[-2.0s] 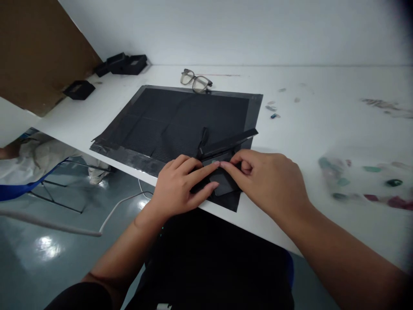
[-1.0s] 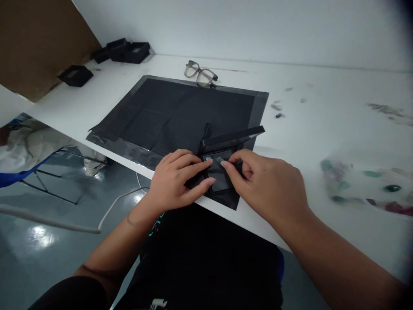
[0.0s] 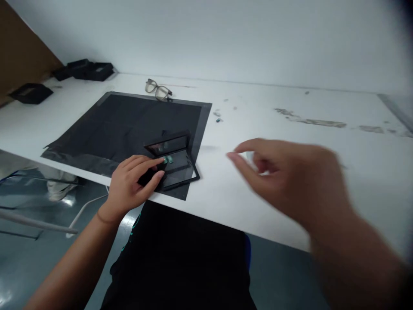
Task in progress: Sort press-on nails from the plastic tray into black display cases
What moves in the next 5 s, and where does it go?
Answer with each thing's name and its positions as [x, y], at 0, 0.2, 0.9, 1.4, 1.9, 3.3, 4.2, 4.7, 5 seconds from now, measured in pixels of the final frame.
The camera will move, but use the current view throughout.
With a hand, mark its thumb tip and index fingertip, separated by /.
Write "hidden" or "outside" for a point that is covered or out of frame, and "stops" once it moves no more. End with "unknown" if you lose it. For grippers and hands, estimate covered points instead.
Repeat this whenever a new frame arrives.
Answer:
black hinged display case: [173, 161] [173, 161] [173, 161] [173, 161] [173, 161] [173, 161] [177, 146] [179, 150] [178, 150]
gray-green press-on nail: hidden hidden [269, 147] [317, 127] hidden [180, 185] [180, 166] [183, 160] [181, 159]
left hand: [162, 173]/[164, 160] [160, 172]/[165, 162] [158, 175]/[168, 166] [157, 176]/[164, 170] [162, 189]/[164, 186] [181, 194]/[177, 189] [155, 117]/[160, 125] [156, 129]/[161, 134] [156, 129]/[161, 131]
right hand: [235, 153]/[238, 151] [274, 167]/[276, 163] [269, 149]/[272, 151] [305, 126]/[294, 138] unknown

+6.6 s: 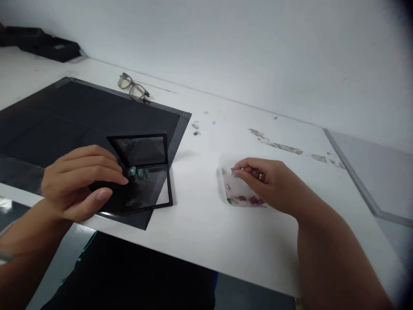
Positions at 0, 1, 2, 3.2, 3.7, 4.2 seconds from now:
light green press-on nail: hidden hidden hidden [251, 183] [299, 218] [167, 211]
left hand: [115, 187]/[126, 184] [116, 186]/[125, 187] [102, 180]/[117, 187] [104, 176]/[121, 187] [111, 174]/[116, 192] [107, 175]/[112, 192]
right hand: [235, 171]/[236, 178] [252, 177]/[250, 179] [250, 179]/[252, 181] [252, 186]/[258, 186] [289, 221]/[281, 230] [160, 212]/[168, 213]

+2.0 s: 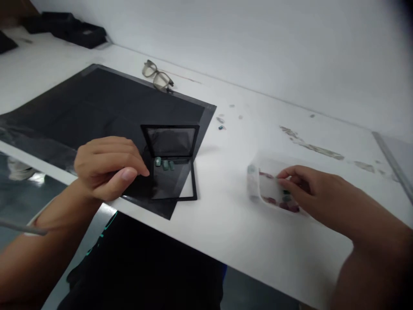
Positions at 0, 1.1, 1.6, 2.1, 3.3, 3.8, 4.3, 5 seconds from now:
light green press-on nail: hidden [278, 184] [393, 238] [202, 206] hidden [158, 194] [164, 187] [170, 177]
left hand: [137, 167]/[147, 175] [138, 163]/[149, 176] [143, 163]/[144, 180] [141, 163]/[141, 180] [158, 217]/[152, 221] [153, 203]/[148, 196] [162, 191]/[153, 187] [160, 191]/[155, 186]
right hand: [278, 180]/[279, 183] [281, 188]/[285, 189] [378, 240]/[354, 247] [196, 207]/[202, 208] [151, 243]/[166, 230] [152, 203]/[152, 193] [151, 196]/[155, 187] [169, 181]/[165, 172]

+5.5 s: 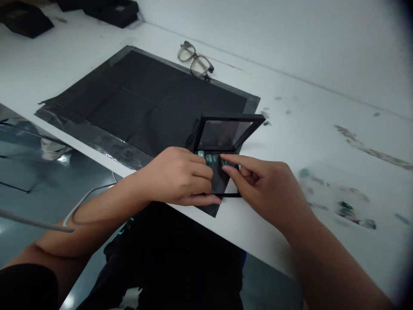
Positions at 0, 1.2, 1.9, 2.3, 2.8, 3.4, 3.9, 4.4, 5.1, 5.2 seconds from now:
shiny pale green press-on nail: hidden hidden [307, 165] [328, 163] [344, 166] [385, 160] [358, 161] hidden hidden hidden
left hand: [222, 203]/[205, 189] [213, 181]/[201, 183] [214, 171]/[207, 179] [211, 170]/[205, 181] [211, 171]/[205, 179] stops
right hand: [228, 169]/[221, 158] [320, 192]/[325, 183] [313, 172]/[305, 176] [331, 161]/[331, 172] [352, 158]/[347, 175] [393, 157]/[398, 160] [359, 154]/[364, 161] [344, 154]/[341, 169] [305, 179]/[298, 177] [308, 176]/[300, 176]

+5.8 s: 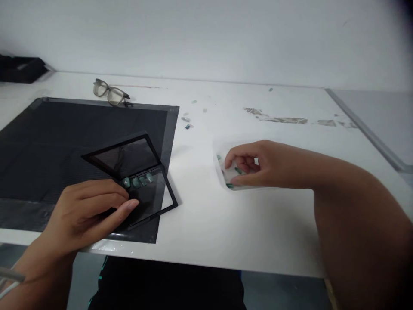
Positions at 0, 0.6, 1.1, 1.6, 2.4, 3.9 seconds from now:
small silvery green press-on nail: hidden [219, 177] [232, 158] [240, 162] [259, 191] [249, 241]
right hand: [236, 182]/[234, 174] [221, 180]/[224, 183] [230, 160]/[235, 166] [238, 159]/[241, 166] [249, 178]/[250, 185] unknown

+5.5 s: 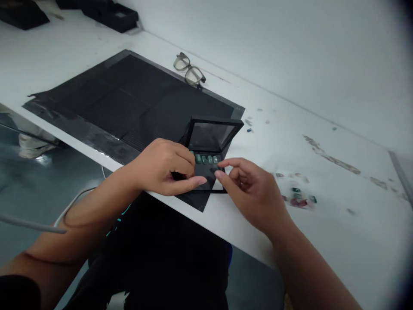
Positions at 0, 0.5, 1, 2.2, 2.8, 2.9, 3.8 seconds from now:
small silvery green press-on nail: [219, 166] [215, 158] stops
dark emerald press-on nail: [277, 189] [277, 189] [277, 189] [277, 189] [277, 189] [271, 202] [305, 232]
left hand: [204, 181]/[182, 184] [204, 181]/[186, 185] [294, 238]/[300, 231] [286, 229]/[292, 218] [287, 232]/[293, 222] [286, 233]/[292, 223] [355, 251]/[329, 226]

